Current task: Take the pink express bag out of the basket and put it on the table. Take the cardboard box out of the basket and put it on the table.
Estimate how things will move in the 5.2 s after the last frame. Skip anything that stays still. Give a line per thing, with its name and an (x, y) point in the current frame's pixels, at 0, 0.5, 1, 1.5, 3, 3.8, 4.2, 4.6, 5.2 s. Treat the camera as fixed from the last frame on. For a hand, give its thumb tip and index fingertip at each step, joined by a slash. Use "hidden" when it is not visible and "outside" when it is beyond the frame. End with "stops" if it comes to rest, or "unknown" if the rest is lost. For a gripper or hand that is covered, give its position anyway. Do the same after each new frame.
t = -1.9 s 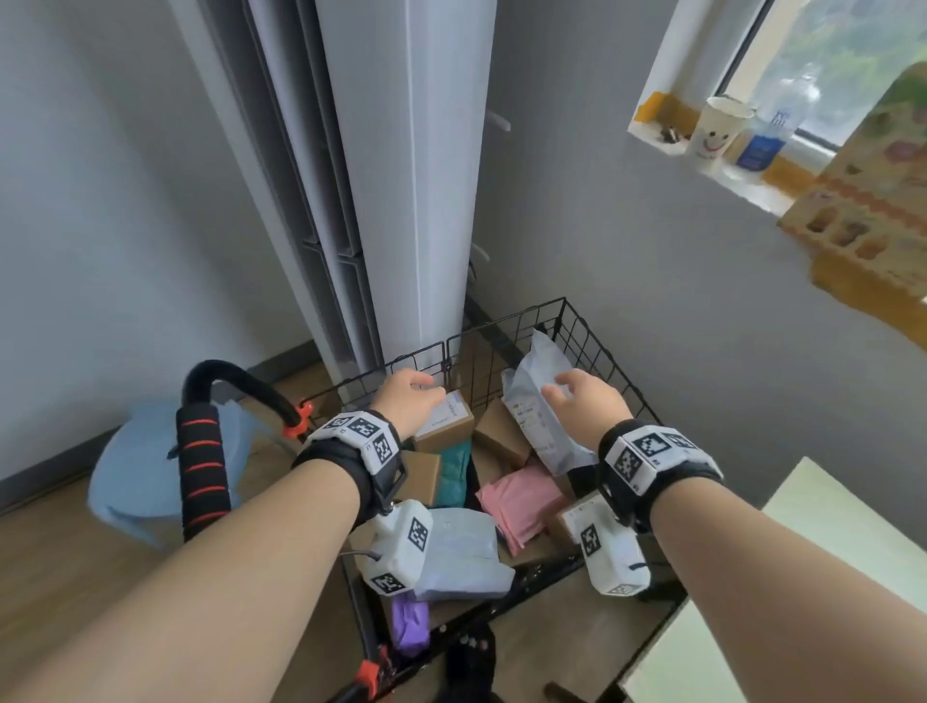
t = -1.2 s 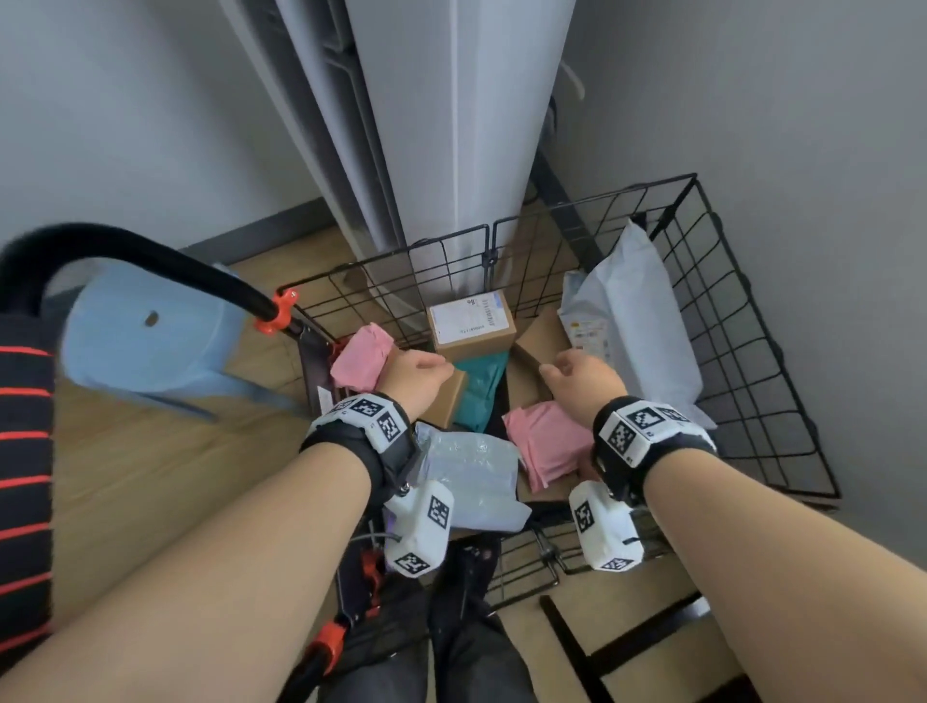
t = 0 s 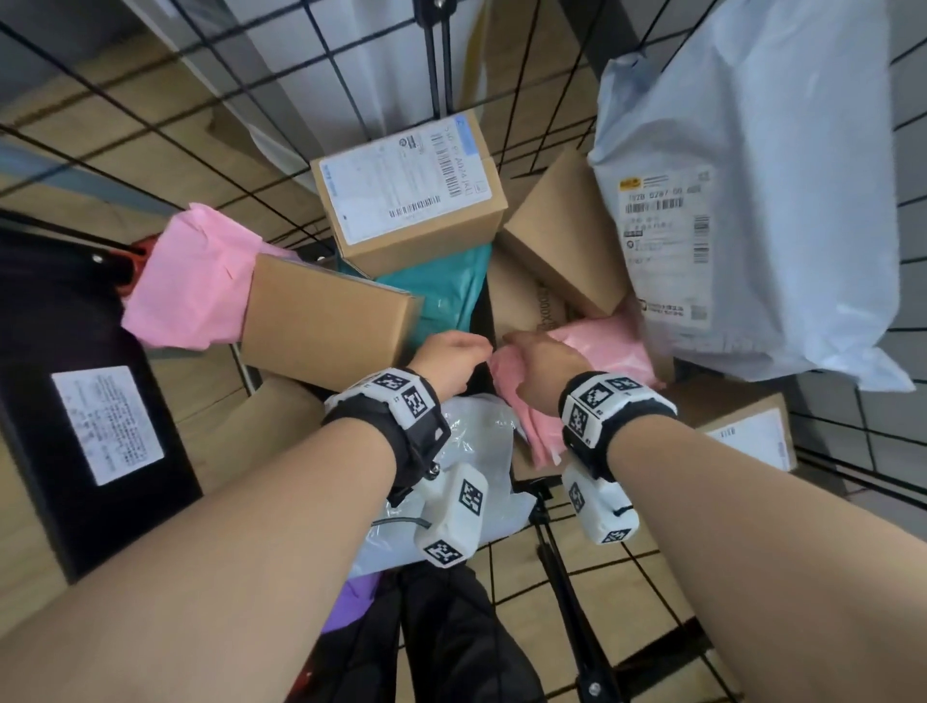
pink express bag: (565, 380) (578, 389) (584, 410) hidden hidden hidden hidden hidden hidden
left hand: (489, 346)/(493, 340) (488, 357)/(495, 347) (599, 491)/(579, 341) unknown
right hand: (518, 379)/(509, 337) (551, 384)/(546, 380) (714, 396)/(674, 393) unknown

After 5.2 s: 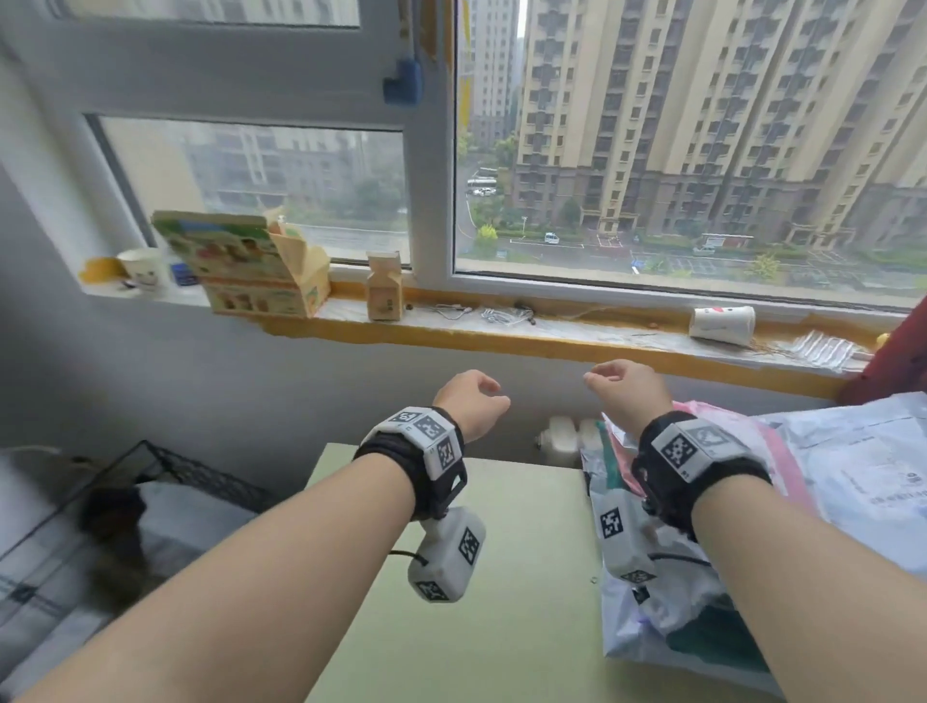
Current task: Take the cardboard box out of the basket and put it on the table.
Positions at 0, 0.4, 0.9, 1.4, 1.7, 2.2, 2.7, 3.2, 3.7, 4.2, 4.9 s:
brown cardboard box with white label: hidden hidden hidden outside outside outside outside outside outside outside (28, 607)
left hand: (506, 395)/(499, 387) (302, 415)/(302, 409) (3, 524)/(13, 519) outside outside outside outside outside outside outside outside
right hand: (587, 373)/(587, 373) (396, 383)/(400, 387) (146, 462)/(166, 461) outside/(17, 555) (17, 569)/(37, 570) (48, 604)/(60, 608) (49, 692)/(72, 668) outside/(101, 702) outside/(111, 695) outside/(113, 680) (16, 622)/(110, 540)

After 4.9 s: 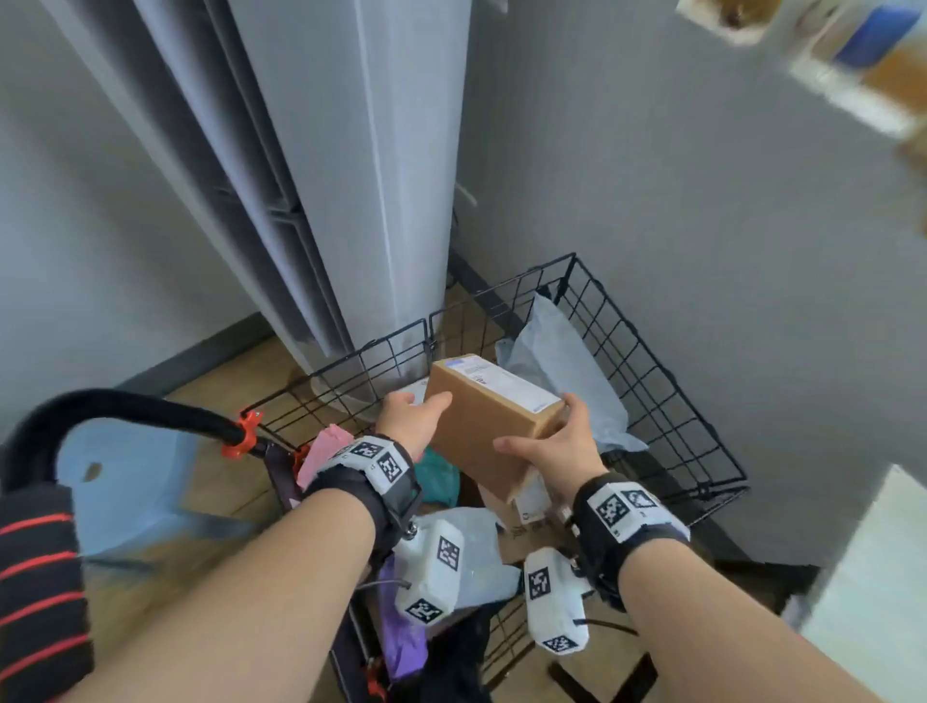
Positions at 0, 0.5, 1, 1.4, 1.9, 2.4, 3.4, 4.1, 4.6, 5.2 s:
brown cardboard box with white label: (490, 420) (701, 435) outside outside outside outside outside outside outside hidden
left hand: (450, 388)/(414, 392) (720, 372)/(558, 331) outside outside outside outside outside outside outside (670, 473)/(658, 524)
right hand: (494, 443)/(563, 391) (670, 482)/(824, 393) outside outside outside outside outside outside outside outside

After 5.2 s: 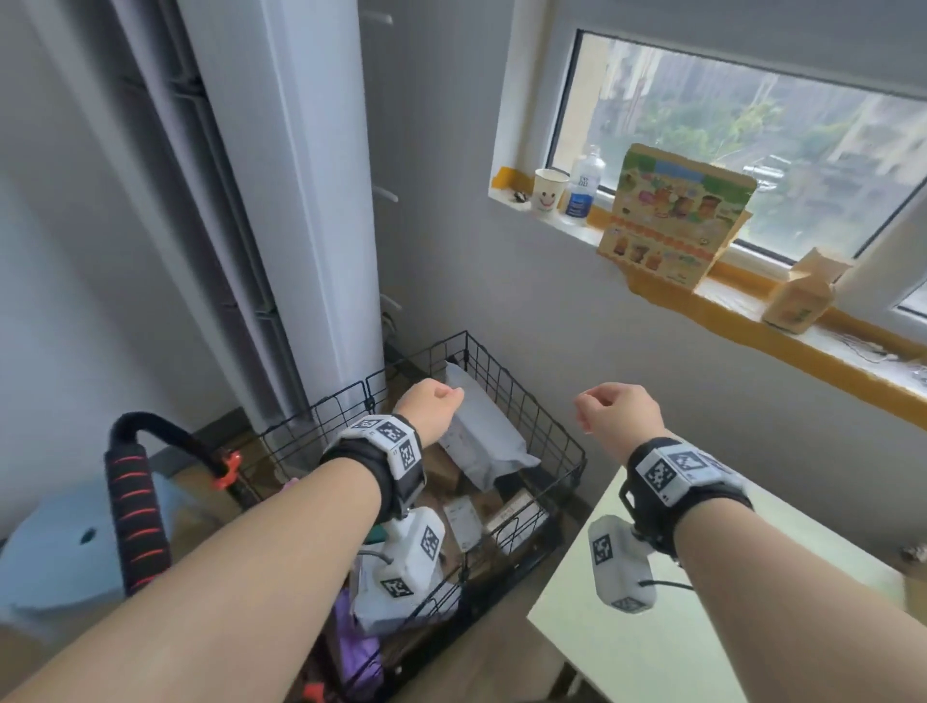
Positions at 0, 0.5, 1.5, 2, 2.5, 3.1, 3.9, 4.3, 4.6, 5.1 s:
brown cardboard box with white label: (373, 459) (373, 459) (373, 459) (373, 453) (373, 456) (374, 458) (406, 413) (502, 384) (633, 420) (898, 595)
left hand: (460, 389)/(455, 410) (321, 392)/(319, 411) (343, 421)/(345, 426) (356, 450)/(359, 455) (356, 458)/(353, 455) (356, 464)/(340, 453) (376, 401)/(369, 391) (463, 354)/(460, 345) (597, 375)/(585, 365) (827, 528)/(806, 512)
right hand: (586, 396)/(573, 409) (426, 397)/(421, 403) (408, 415)/(406, 417) (401, 437)/(404, 438) (393, 450)/(400, 445) (392, 454)/(399, 449) (439, 398)/(450, 414) (540, 368)/(556, 404) (696, 405)/(705, 447) outside

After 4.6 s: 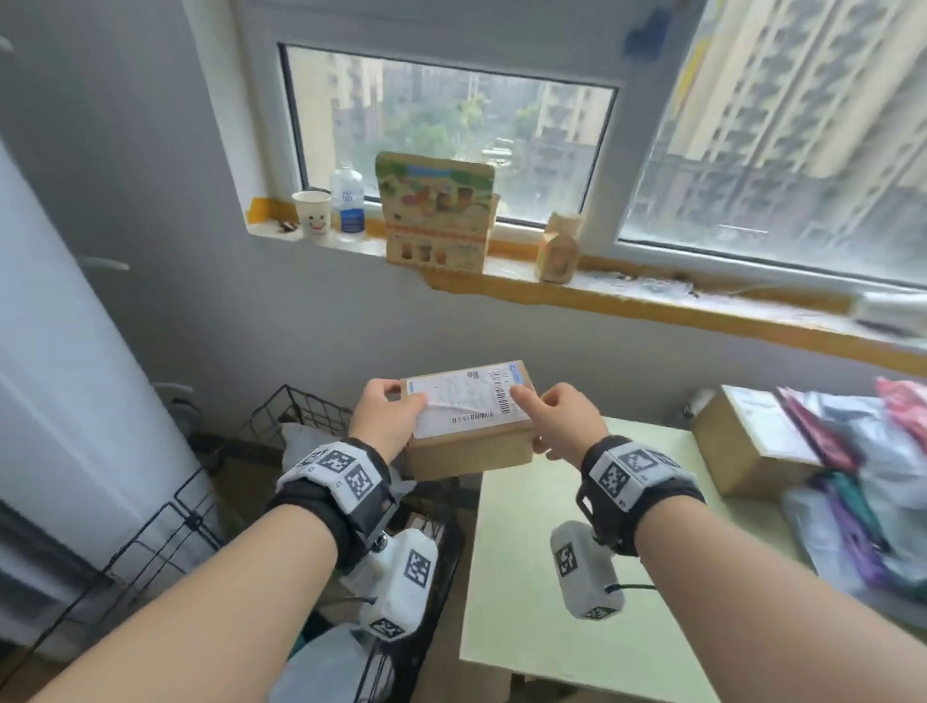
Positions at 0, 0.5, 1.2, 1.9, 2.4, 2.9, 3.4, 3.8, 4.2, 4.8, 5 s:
brown cardboard box with white label: (466, 419) (693, 459) (809, 537) (842, 536) (818, 509) (818, 509) (818, 509) (818, 509) hidden hidden hidden
left hand: (419, 391)/(405, 384) (633, 432)/(616, 427) (774, 527)/(758, 529) (805, 534)/(766, 499) (770, 477)/(741, 465) (668, 449)/(658, 443) (543, 452)/(538, 450) (388, 466)/(392, 470) (202, 522)/(208, 523) (124, 622)/(137, 624) (177, 599)/(188, 596)
right hand: (510, 382)/(532, 413) (725, 428)/(739, 453) (822, 514)/(822, 489) (840, 515)/(836, 506) (828, 465)/(812, 468) (750, 437)/(743, 445) (630, 420)/(633, 443) (483, 420)/(495, 446) (320, 463)/(333, 486) (259, 526)/(267, 541) (285, 519)/(294, 534)

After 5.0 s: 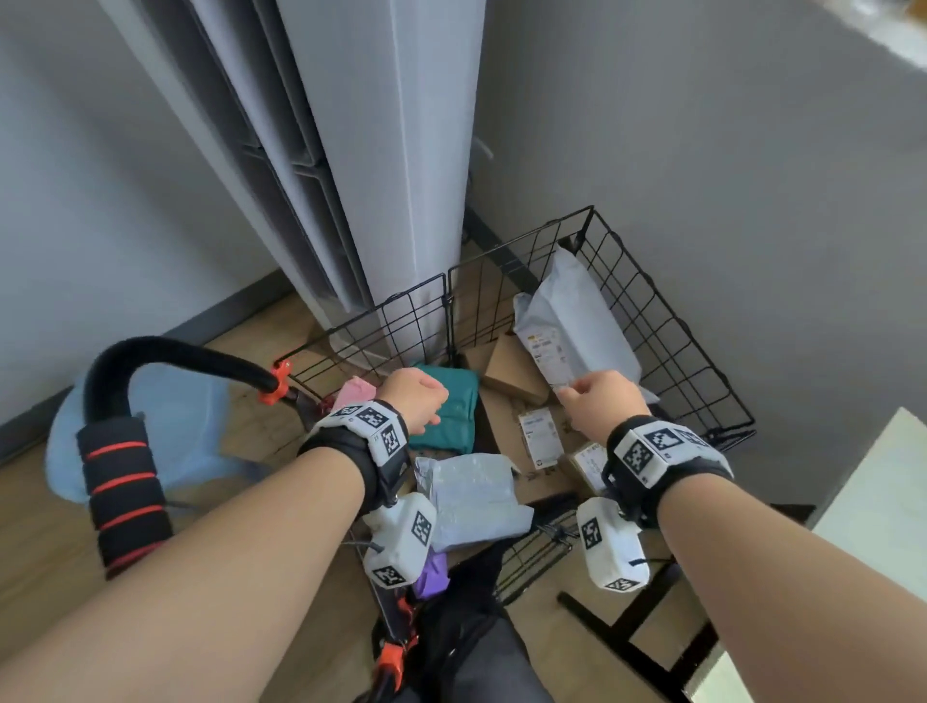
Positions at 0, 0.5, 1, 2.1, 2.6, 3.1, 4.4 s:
small cardboard box with white label: (589, 467) (589, 467) (589, 467) (569, 474) (562, 448) (563, 404) outside
left hand: (439, 392)/(448, 396) (538, 396)/(542, 399) (554, 425)/(560, 423) unknown
right hand: (562, 385)/(561, 405) (625, 390)/(624, 406) (623, 413)/(624, 426) (587, 448)/(595, 454) (572, 440)/(592, 443) (573, 417)/(585, 403) outside

